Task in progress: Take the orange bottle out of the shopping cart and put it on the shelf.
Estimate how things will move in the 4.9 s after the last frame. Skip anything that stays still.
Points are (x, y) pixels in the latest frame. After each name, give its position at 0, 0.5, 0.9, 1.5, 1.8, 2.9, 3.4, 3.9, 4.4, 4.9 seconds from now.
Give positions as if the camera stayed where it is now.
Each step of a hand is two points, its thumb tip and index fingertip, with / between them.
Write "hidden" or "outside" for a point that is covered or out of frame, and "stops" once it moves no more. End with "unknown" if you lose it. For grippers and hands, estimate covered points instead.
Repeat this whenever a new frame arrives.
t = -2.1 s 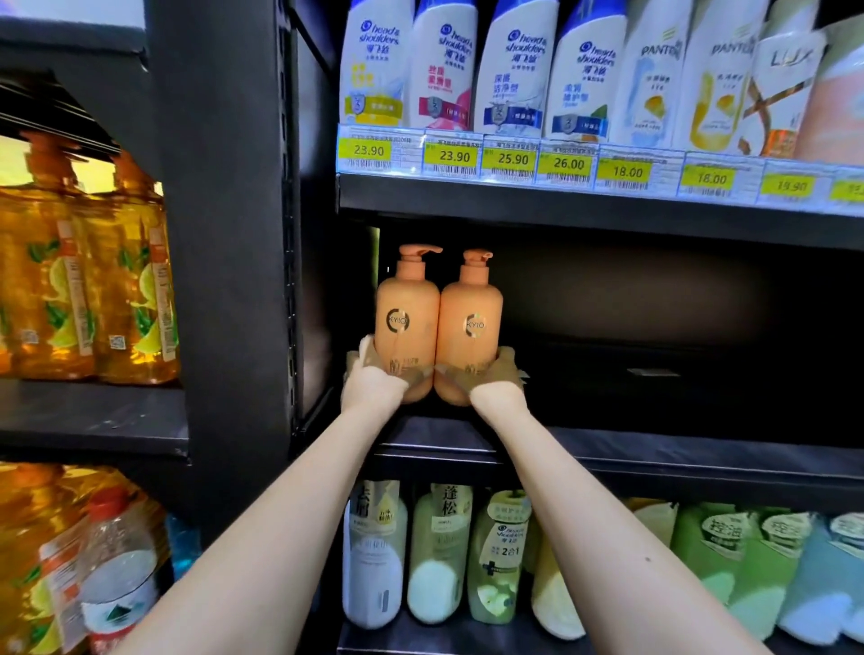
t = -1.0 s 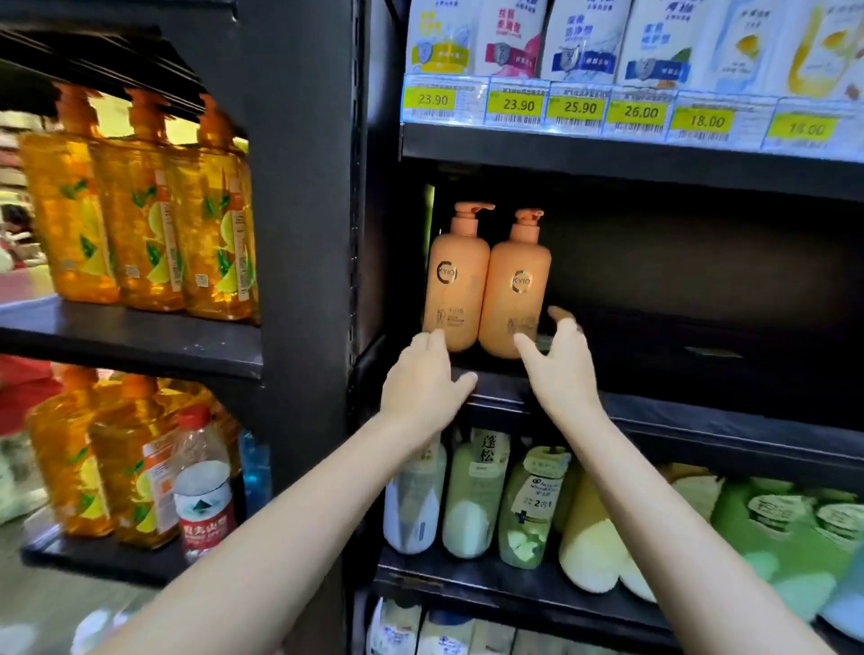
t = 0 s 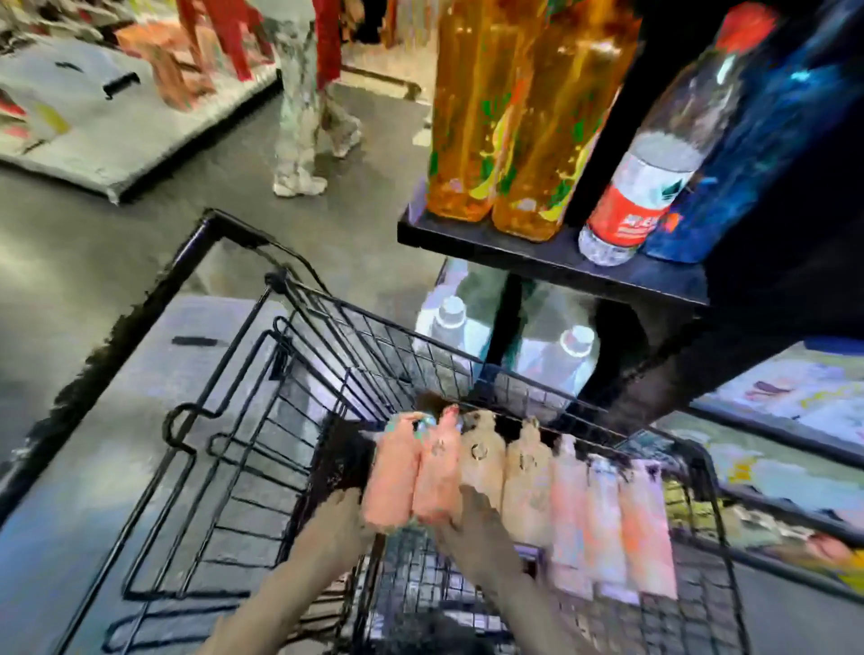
orange pump bottle: (391, 475) (394, 468) (377, 483) (357, 506) (352, 488) outside hidden outside outside outside
orange pump bottle: (439, 469) (439, 469) (438, 478) (405, 486) (425, 491) outside hidden hidden outside outside
left hand: (378, 513)/(359, 491) (407, 494)/(371, 461) (400, 496)/(372, 498) (383, 516)/(351, 517) (377, 507)/(353, 497) outside unknown
right hand: (446, 473)/(469, 440) (446, 464)/(471, 439) (420, 448)/(460, 426) (385, 482)/(405, 435) (407, 484)/(437, 436) outside unknown

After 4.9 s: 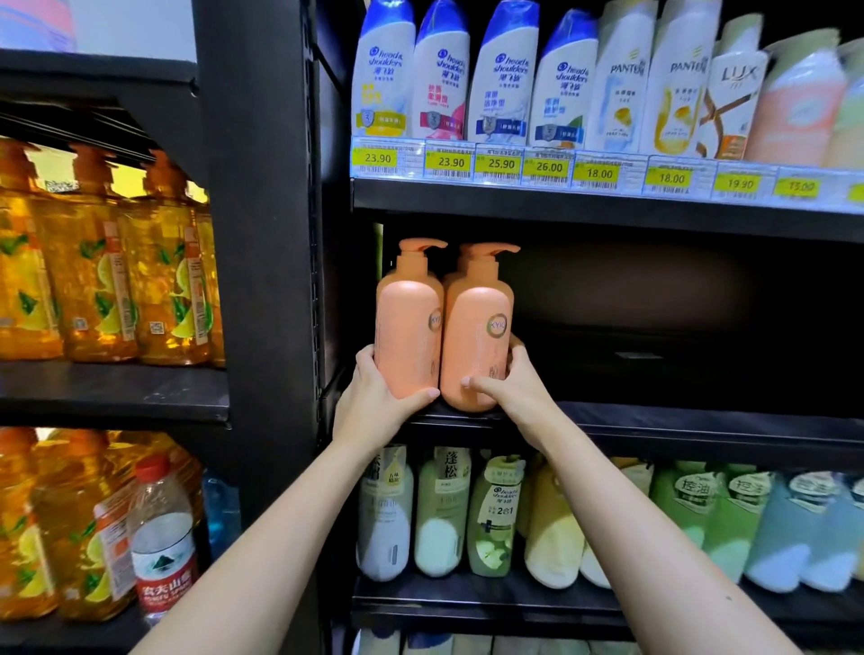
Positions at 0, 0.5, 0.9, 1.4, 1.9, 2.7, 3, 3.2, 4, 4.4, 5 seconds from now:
left hand: (437, 388)/(378, 344) (434, 386)/(373, 340) (436, 383)/(375, 339) (431, 389)/(375, 337) (430, 391)/(372, 339) outside outside outside outside outside outside
right hand: (460, 379)/(496, 332) (454, 379)/(492, 340) (458, 381)/(495, 339) (459, 381)/(487, 344) (456, 381)/(483, 350) outside/(426, 596) outside outside outside outside outside

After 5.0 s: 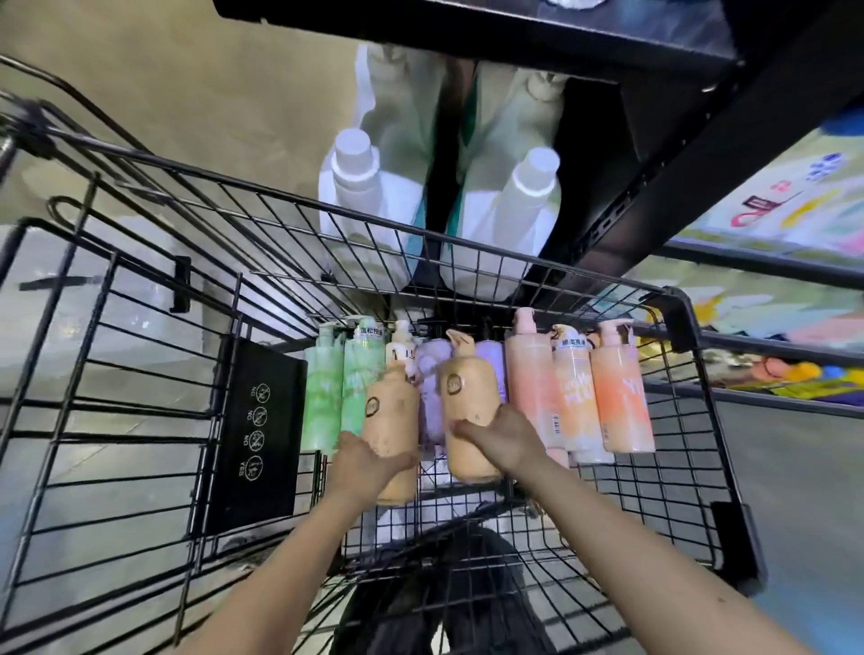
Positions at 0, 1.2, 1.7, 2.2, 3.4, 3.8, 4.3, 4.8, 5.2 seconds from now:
pale orange pump bottle: (470, 411) outside hidden hidden hidden hidden hidden hidden hidden
left hand: (420, 458)/(368, 448) outside unknown
right hand: (450, 424)/(476, 418) outside unknown

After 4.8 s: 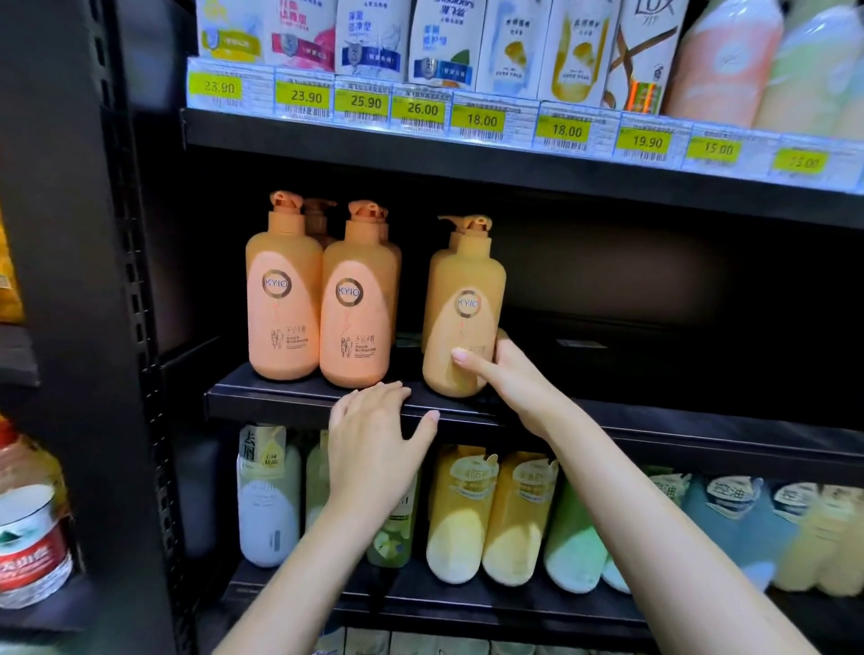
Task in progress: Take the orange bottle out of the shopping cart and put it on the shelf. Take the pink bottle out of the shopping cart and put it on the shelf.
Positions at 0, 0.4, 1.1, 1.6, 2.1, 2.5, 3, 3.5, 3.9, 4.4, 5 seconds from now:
left hand: (433, 408)/(409, 386) (429, 407)/(406, 385) (425, 411)/(410, 377) outside unknown
right hand: (448, 352)/(462, 333) (441, 346)/(450, 342) (458, 373)/(483, 352) outside unknown

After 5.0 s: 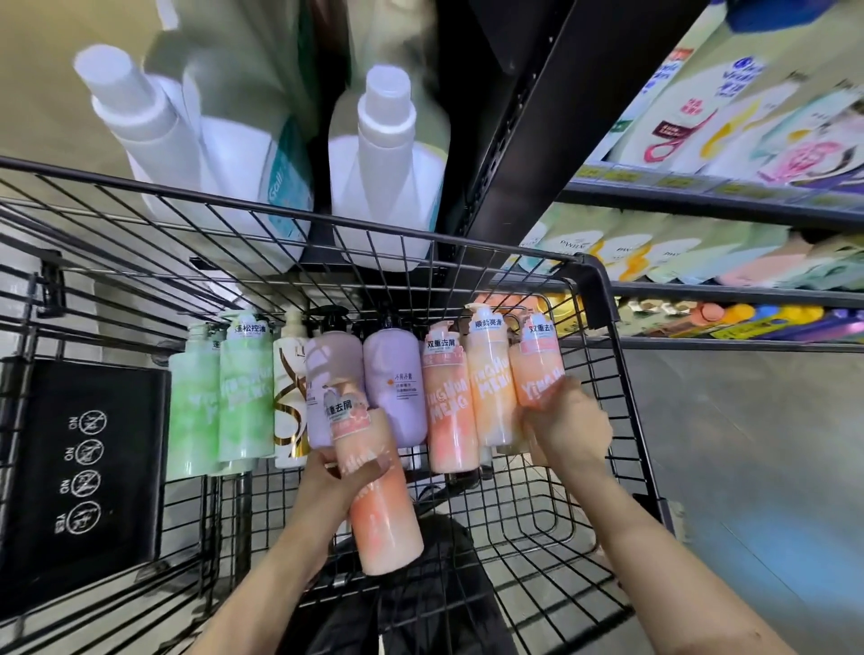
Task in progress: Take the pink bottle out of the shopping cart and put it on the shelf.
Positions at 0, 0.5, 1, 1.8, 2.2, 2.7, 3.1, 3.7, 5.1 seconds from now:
pink gradient pump bottle: (374, 483) (451, 577) outside hidden hidden hidden hidden hidden hidden
pink gradient pump bottle: (539, 371) (587, 552) outside outside hidden hidden hidden hidden hidden
left hand: (396, 465)/(356, 451) (488, 534)/(435, 495) outside unknown
right hand: (530, 409)/(564, 396) (578, 613)/(569, 538) outside unknown

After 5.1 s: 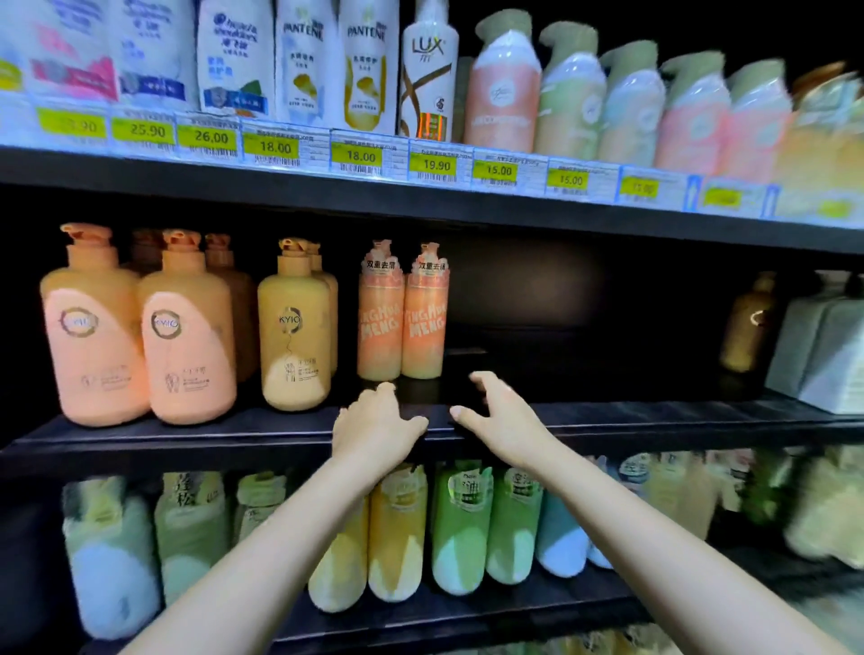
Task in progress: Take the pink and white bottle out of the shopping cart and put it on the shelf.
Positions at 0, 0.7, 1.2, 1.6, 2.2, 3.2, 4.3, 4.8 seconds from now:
right hand: (449, 408)/(470, 374) outside unknown

